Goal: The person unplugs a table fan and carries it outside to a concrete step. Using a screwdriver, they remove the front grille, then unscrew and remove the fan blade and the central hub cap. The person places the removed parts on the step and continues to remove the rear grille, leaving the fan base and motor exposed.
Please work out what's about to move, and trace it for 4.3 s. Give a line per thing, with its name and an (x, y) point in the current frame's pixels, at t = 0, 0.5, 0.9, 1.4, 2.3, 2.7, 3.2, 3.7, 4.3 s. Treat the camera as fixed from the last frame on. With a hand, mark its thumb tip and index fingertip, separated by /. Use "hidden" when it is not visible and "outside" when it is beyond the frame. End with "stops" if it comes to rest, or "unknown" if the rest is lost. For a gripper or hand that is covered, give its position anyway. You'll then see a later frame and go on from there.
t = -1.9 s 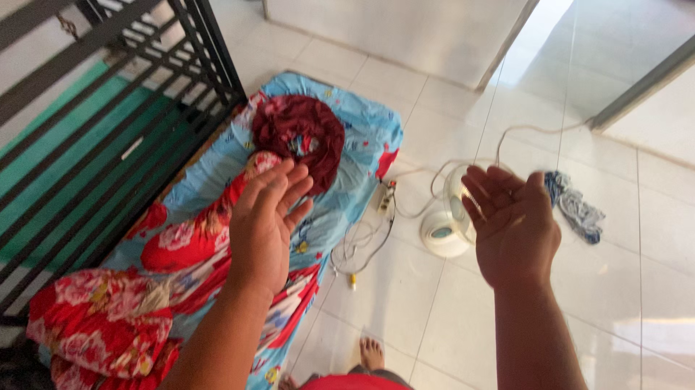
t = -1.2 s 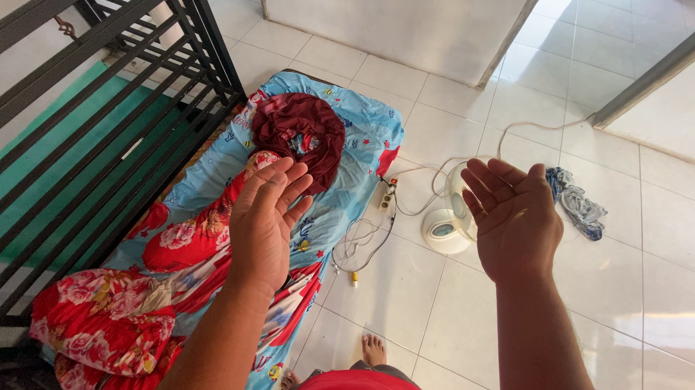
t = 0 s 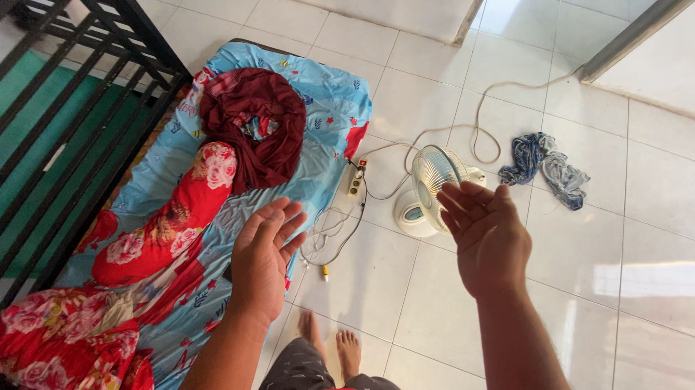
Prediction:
white and blue table fan: (437, 190) (437, 190) (437, 190) (437, 190) (437, 190) (441, 193) (469, 178) (549, 78) outside
black power plug with cord: (361, 170) (361, 170) (361, 170) (361, 170) (368, 193) (380, 119) (432, 83) outside outside
left hand: (275, 214)/(286, 201) (320, 167)/(325, 169) (350, 196)/(348, 199) (370, 205)/(364, 202) (399, 180)/(405, 181) (425, 90)/(431, 94) (492, 49)/(497, 57) outside outside
right hand: (506, 189)/(465, 186) (422, 142)/(405, 146) (378, 176)/(376, 181) (366, 182)/(368, 183) (387, 177)/(386, 169) (443, 172)/(472, 151) (496, 128)/(515, 126) outside outside

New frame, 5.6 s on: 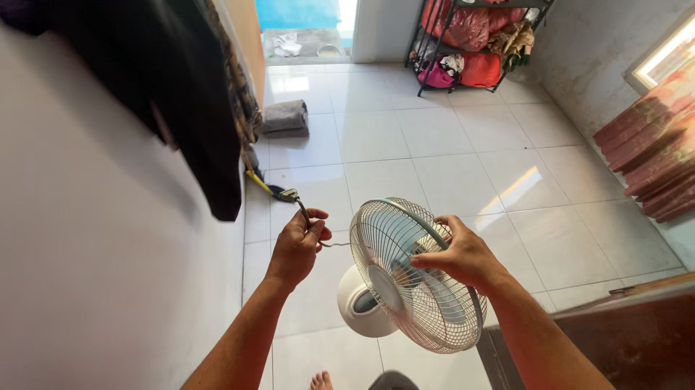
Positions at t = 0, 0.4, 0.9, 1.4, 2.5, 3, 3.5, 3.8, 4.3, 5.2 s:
white and blue table fan: (407, 277) (381, 155) (352, 49) (341, 3) outside outside outside outside outside outside
black power plug with cord: (290, 194) (301, 89) (318, 18) outside outside outside outside outside outside outside
left hand: (321, 222)/(327, 220) (326, 102)/(330, 105) (319, 28)/(321, 34) outside outside outside outside outside outside outside
right hand: (413, 265)/(440, 225) (377, 129)/(393, 115) (347, 26)/(359, 20) outside outside outside outside outside outside outside

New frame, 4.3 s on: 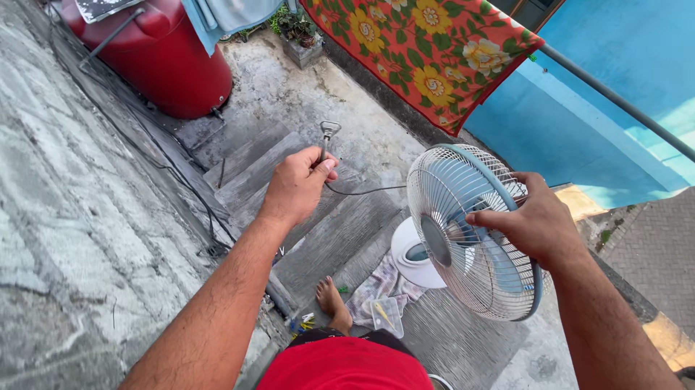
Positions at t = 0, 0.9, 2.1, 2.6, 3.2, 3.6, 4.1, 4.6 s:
white and blue table fan: (462, 235) (324, 77) (257, 43) (255, 32) (264, 28) (280, 23) (297, 28) (325, 55)
black power plug with cord: (329, 130) (243, 64) (208, 41) (220, 29) (239, 18) (280, 29) (335, 30) (380, 78)
left hand: (332, 162)/(332, 166) (246, 60)/(251, 64) (206, 30)/(209, 33) (210, 19)/(213, 22) (233, 13)/(235, 15) (267, 16)/(269, 19) (311, 16)/(313, 19) (358, 54)/(361, 59)
right hand: (470, 222)/(517, 180) (329, 60)/(348, 33) (260, 30)/(272, 17) (256, 24)/(271, 12) (267, 22)/(282, 15) (280, 21)/(299, 18) (294, 26)/(316, 28) (325, 51)/(343, 59)

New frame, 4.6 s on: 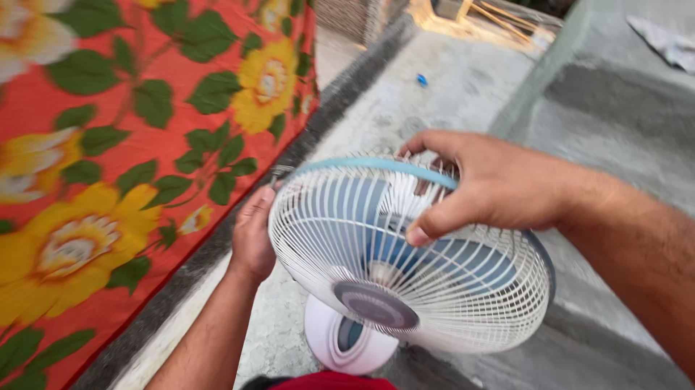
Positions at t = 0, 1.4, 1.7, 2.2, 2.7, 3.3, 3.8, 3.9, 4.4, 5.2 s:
white and blue table fan: (396, 265) outside outside outside outside outside outside outside outside outside
black power plug with cord: (280, 173) (527, 346) (470, 330) stops
left hand: (264, 191)/(284, 183) (562, 326)/(563, 315) (599, 269)/(587, 263) (580, 259)/(576, 262) (636, 232)/(673, 236) (642, 232)/(672, 238) (651, 221)/(662, 231) (669, 207)/(675, 219) outside outside
right hand: (419, 238)/(399, 168) (574, 168)/(599, 174) outside outside outside outside outside outside outside outside

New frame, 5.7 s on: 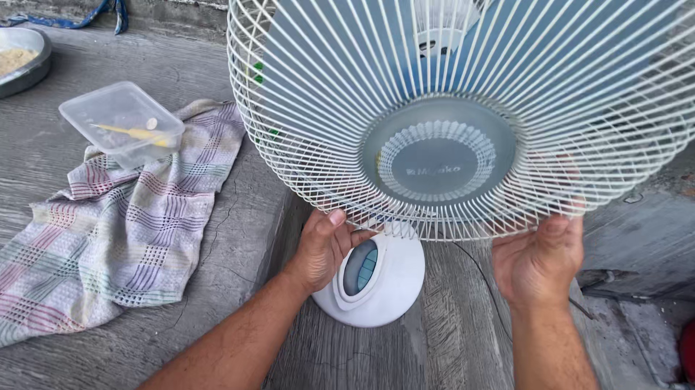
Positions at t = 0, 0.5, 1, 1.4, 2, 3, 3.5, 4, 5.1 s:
white and blue table fan: (429, 146) (417, 155) (399, 154) (399, 154) (399, 154) (399, 154) (399, 154) (399, 154) (382, 151)
clear plastic container: (123, 126) (123, 126) (123, 126) (140, 130) (180, 234) (186, 236) (162, 236) stops
clear plastic lid: (119, 118) (119, 118) (119, 118) (137, 126) (180, 227) (154, 200) (158, 217) (156, 230) (156, 230)
yellow screwdriver: (139, 134) (139, 134) (139, 134) (158, 142) (196, 247) (198, 262) (187, 229) (352, 283) (448, 236)
left hand: (341, 212)/(364, 190) (369, 224)/(383, 202) (137, 181)/(164, 180) (109, 105)/(60, 84) (213, 176)/(217, 179) (170, 119)/(196, 143) (203, 150)/(194, 169) (208, 173)/(200, 152) (354, 205)/(367, 205)
right hand: (563, 217)/(555, 163) (335, 307)/(338, 294) (168, 107)/(190, 103) (171, 139)/(183, 137) (194, 196)/(249, 190) (179, 225)/(211, 225) (169, 249)/(186, 260) (364, 298)/(364, 292) (455, 239)/(456, 225)

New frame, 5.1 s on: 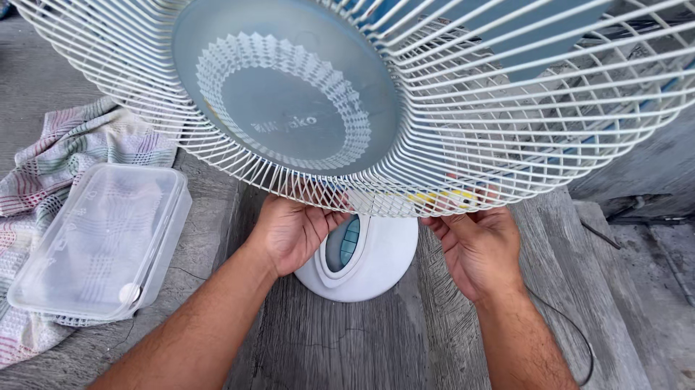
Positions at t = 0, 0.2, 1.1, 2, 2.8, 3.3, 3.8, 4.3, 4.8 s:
white and blue table fan: (331, 108) (322, 110) (357, 103) (352, 103) (361, 102) (371, 108) (371, 99) (361, 99) (364, 105)
left hand: (320, 177)/(338, 175) (319, 181)/(331, 169) (344, 193)/(347, 183) (342, 195)/(344, 177) (345, 192)/(345, 177) stops
right hand: (446, 201)/(446, 184) (443, 206)/(447, 179) (473, 178)/(464, 186) (465, 191)/(460, 184) (471, 180)/(468, 168) (473, 181)/(464, 177) (475, 181)/(461, 175) (476, 182)/(462, 172) (480, 176)/(464, 170)

